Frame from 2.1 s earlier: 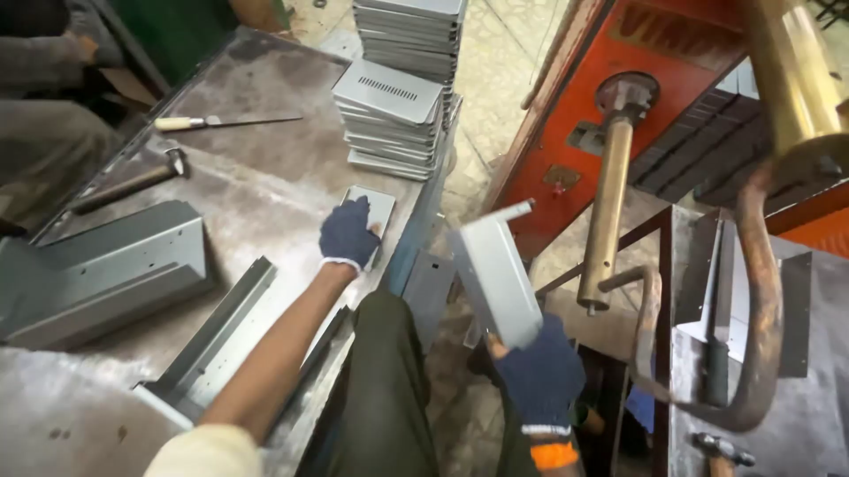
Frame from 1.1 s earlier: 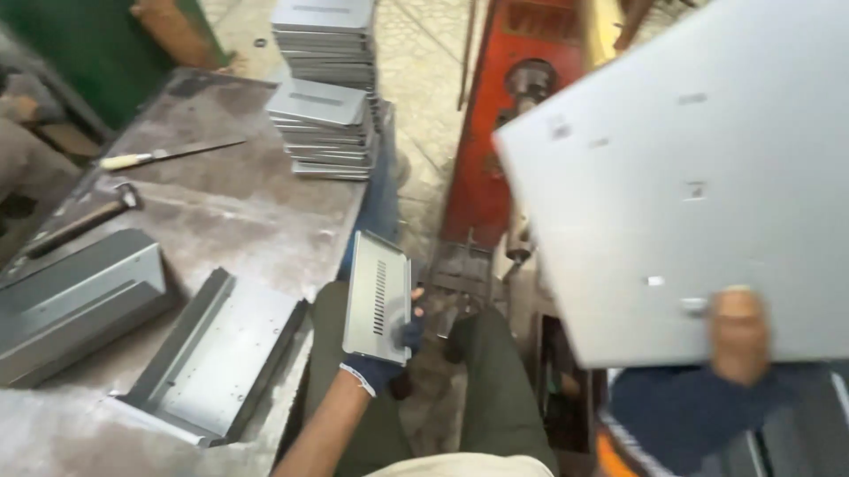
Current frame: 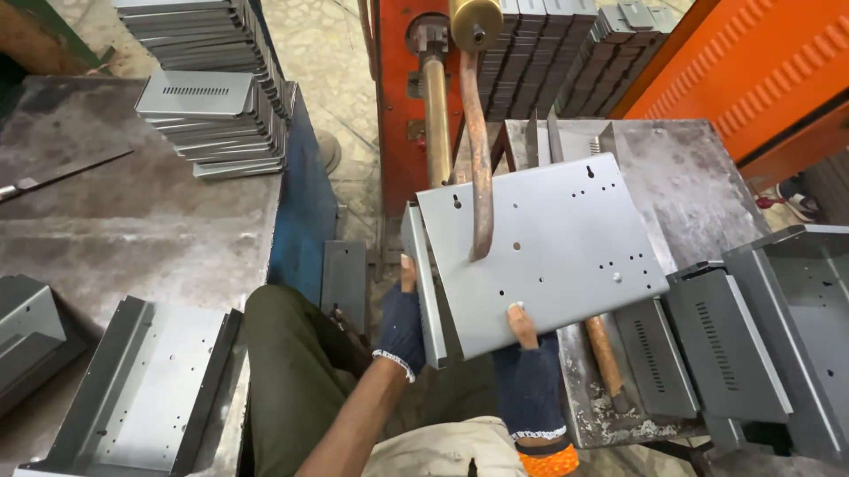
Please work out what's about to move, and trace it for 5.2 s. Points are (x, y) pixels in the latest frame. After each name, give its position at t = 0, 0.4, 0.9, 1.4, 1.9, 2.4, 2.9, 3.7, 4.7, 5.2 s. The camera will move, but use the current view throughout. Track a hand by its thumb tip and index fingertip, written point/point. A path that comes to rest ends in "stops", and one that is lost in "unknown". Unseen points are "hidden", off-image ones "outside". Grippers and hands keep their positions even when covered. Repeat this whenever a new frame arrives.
grey sheet-metal chassis: (537, 252) (539, 252) (549, 226) (532, 177) (533, 174) (528, 170) (530, 169) (530, 223) (531, 180) (532, 171)
vented metal end panel: (422, 285) (427, 283) (444, 260) (432, 210) (433, 203) (429, 201) (429, 201) (477, 308) (505, 281) (511, 271)
left hand: (403, 261)/(432, 279) (416, 250)/(432, 261) (489, 355)/(428, 242) (476, 295)/(415, 194) (474, 282)/(415, 188) (471, 274)/(411, 185) (477, 282)/(415, 185) (424, 243)/(439, 209) (439, 232)/(454, 223) (453, 230)/(462, 214)
right hand: (518, 322)/(512, 306) (517, 317)/(509, 301) (529, 296)/(527, 278) (515, 243)/(519, 225) (520, 246)/(524, 221) (522, 239)/(515, 216) (504, 238)/(502, 218) (577, 275)/(576, 260) (583, 235)/(572, 231) (588, 211)/(578, 204)

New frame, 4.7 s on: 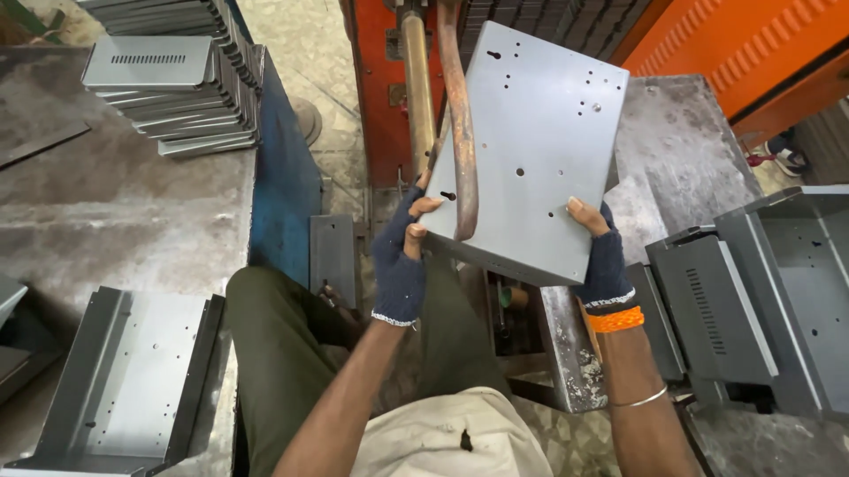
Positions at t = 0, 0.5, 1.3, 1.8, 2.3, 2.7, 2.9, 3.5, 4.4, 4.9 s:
grey sheet-metal chassis: (524, 152) (525, 142) (516, 145) (476, 140) (442, 136) (483, 156) (488, 182) (476, 197) (475, 206) (470, 206)
vented metal end panel: (497, 262) (504, 251) (507, 251) (458, 247) (410, 237) (449, 255) (433, 248) (434, 266) (440, 281) (431, 277)
ball-peen hammer with wooden handle: (594, 319) (594, 319) (594, 319) (594, 319) (594, 319) (594, 319) (594, 319) (592, 282) (539, 325) (543, 298)
left hand: (425, 215)/(441, 203) (441, 212)/(450, 193) (469, 253)/(408, 183) (414, 240)/(380, 183) (355, 214)/(335, 179) (411, 236)/(377, 177) (443, 241)/(411, 190) (452, 264)/(410, 219) (461, 272)/(418, 246) (441, 258)/(391, 222)
right hand: (579, 209)/(567, 205) (584, 182)/(572, 175) (581, 181)/(560, 186) (532, 176)/(517, 178) (499, 189)/(489, 174) (523, 219)/(508, 205) (517, 221)/(500, 207) (578, 292)/(604, 281) (526, 312)/(513, 312) (530, 291)/(539, 279)

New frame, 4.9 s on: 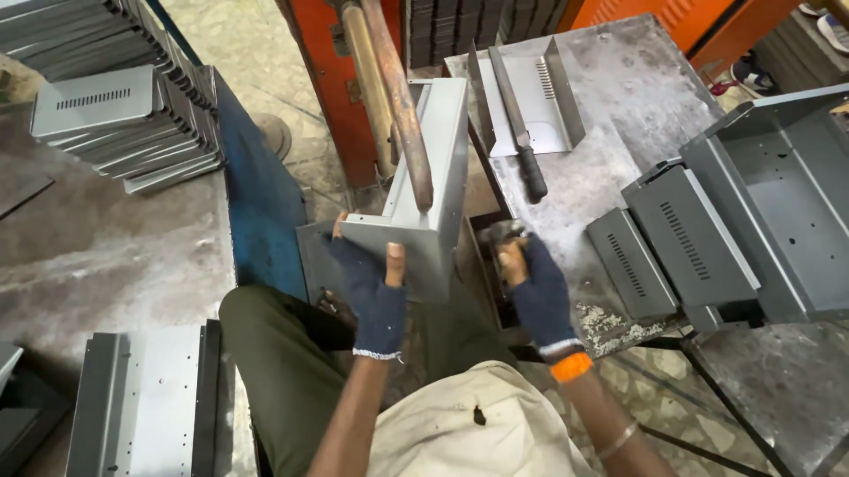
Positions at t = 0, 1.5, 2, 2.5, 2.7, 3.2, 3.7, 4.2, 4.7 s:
grey sheet-metal chassis: (424, 183) (498, 169) (497, 169) (483, 152) (483, 155) (486, 235) (434, 277) (316, 184) (310, 176)
vented metal end panel: (401, 258) (401, 213) (403, 219) (394, 202) (397, 213) (390, 274) (434, 276) (442, 215) (440, 211)
ball-peen hammer with wooden handle: (511, 258) (576, 267) stops
left hand: (405, 238)/(352, 213) (423, 223)/(392, 163) (422, 226)/(392, 172) (371, 179)/(379, 145) (356, 185)/(390, 154) (280, 244)/(328, 214) (312, 267)/(336, 277) (390, 170)/(372, 180) (379, 168)/(363, 174)
right hand: (503, 255)/(511, 243) (457, 152)/(483, 160) (461, 154)/(477, 161) (447, 129)/(464, 133) (452, 143)/(462, 140) (461, 196)/(485, 225) (540, 214)/(496, 222) (432, 230)/(438, 163) (420, 225)/(427, 164)

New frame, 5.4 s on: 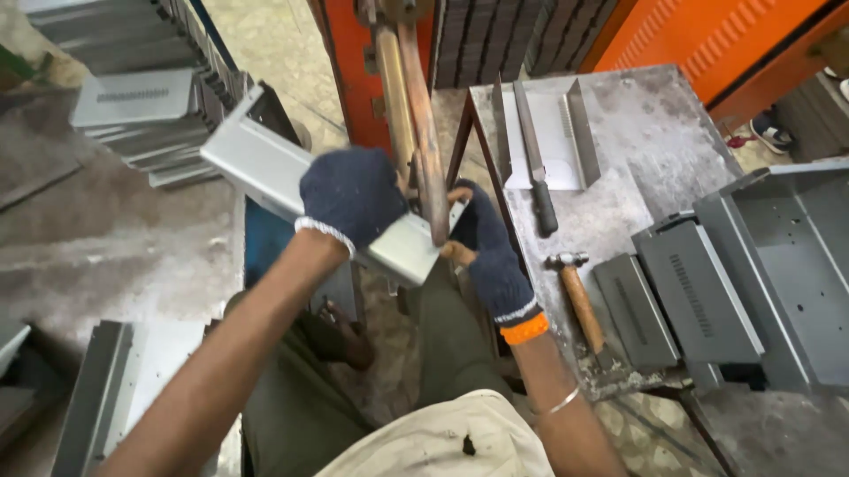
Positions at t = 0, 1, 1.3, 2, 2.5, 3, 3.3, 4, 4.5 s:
grey sheet-metal chassis: (325, 192) (328, 181) (324, 183) (347, 308) (569, 459) outside outside hidden hidden
vented metal end panel: (448, 232) (446, 209) (444, 213) (482, 317) outside (813, 262) (787, 243) hidden hidden
left hand: (391, 187)/(377, 191) (397, 165)/(387, 166) (392, 176)/(380, 177) (413, 281)/(401, 318) outside (615, 374)/(629, 378) (556, 321)/(565, 323) (201, 235)/(207, 238) (112, 96)/(140, 137)
right hand: (432, 251)/(446, 195) (490, 180)/(448, 179) (456, 198)/(432, 193) (511, 330)/(482, 248) (729, 351)/(710, 339) outside (836, 258)/outside (280, 276)/(286, 274) (188, 37)/(209, 48)

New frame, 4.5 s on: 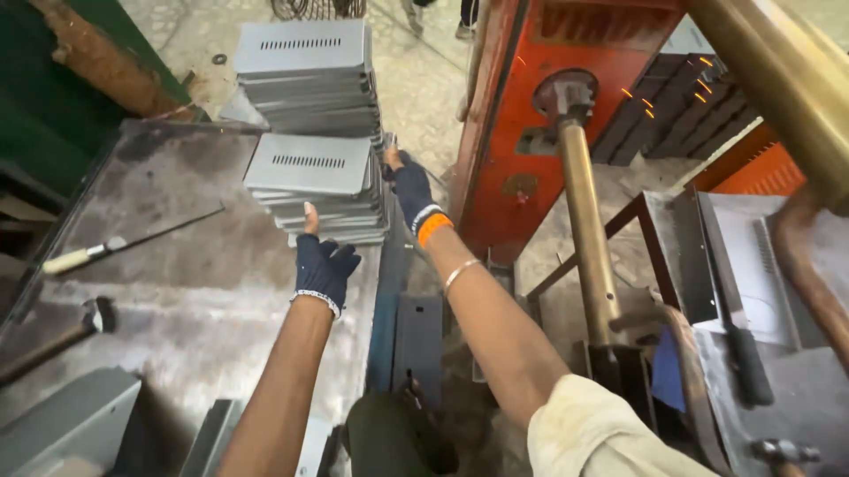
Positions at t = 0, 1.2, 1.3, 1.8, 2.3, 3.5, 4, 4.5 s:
bunch of vented metal panels: (310, 174) (312, 229) (314, 240) (329, 353) (322, 338) (321, 364) stops
bunch of vented metal panels: (325, 209) (325, 209) (325, 209) (325, 209) (325, 209) (365, 237) (376, 246) (340, 335)
left hand: (311, 204)/(311, 234) (335, 235)/(321, 262) (330, 253)/(321, 271) (316, 385)/(324, 377) (326, 365)/(297, 344) (332, 233)/(326, 252) (344, 234)/(323, 238) (305, 332)/(307, 370)
right hand: (386, 146)/(394, 152) (359, 221)/(359, 228) (357, 239)/(367, 226) (345, 360)/(348, 369) (328, 358)/(362, 340) (388, 226)/(403, 227) (406, 223)/(409, 225) (329, 296)/(361, 285)

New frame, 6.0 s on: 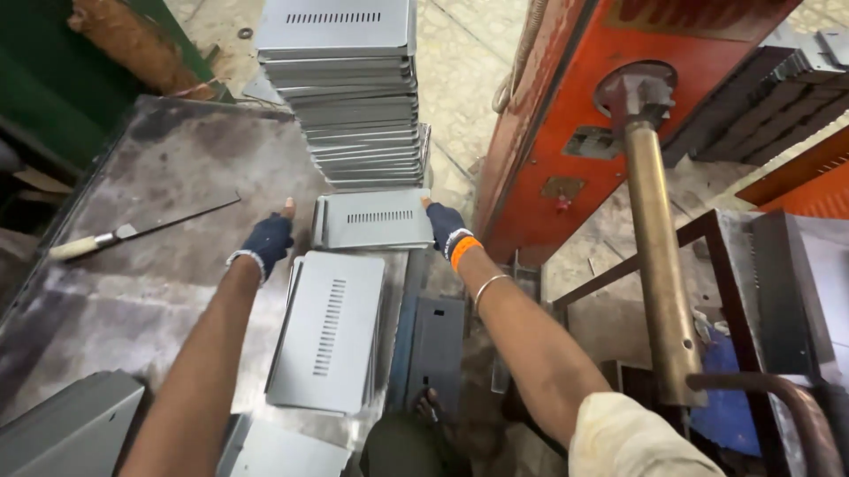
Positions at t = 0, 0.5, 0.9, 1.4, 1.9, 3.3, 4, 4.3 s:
bunch of vented metal panels: (375, 220) (393, 198) (335, 191) (328, 349) (336, 383) stops
grey sheet-metal chassis: (281, 450) (281, 450) (281, 450) (281, 450) outside (631, 277) outside outside
vented metal end panel: hidden hidden hidden hidden (333, 347) (292, 278) outside (547, 473)
left hand: (294, 200)/(280, 221) (342, 154)/(338, 186) (286, 202)/(272, 215) (333, 377)/(263, 410) outside (276, 343)/(258, 310) outside/(532, 449) (513, 432)/(561, 420)
right hand: (420, 198)/(428, 215) (431, 191)/(434, 188) (386, 143)/(386, 134) (358, 277)/(358, 266) (429, 422)/(427, 403) outside/(814, 469) unknown

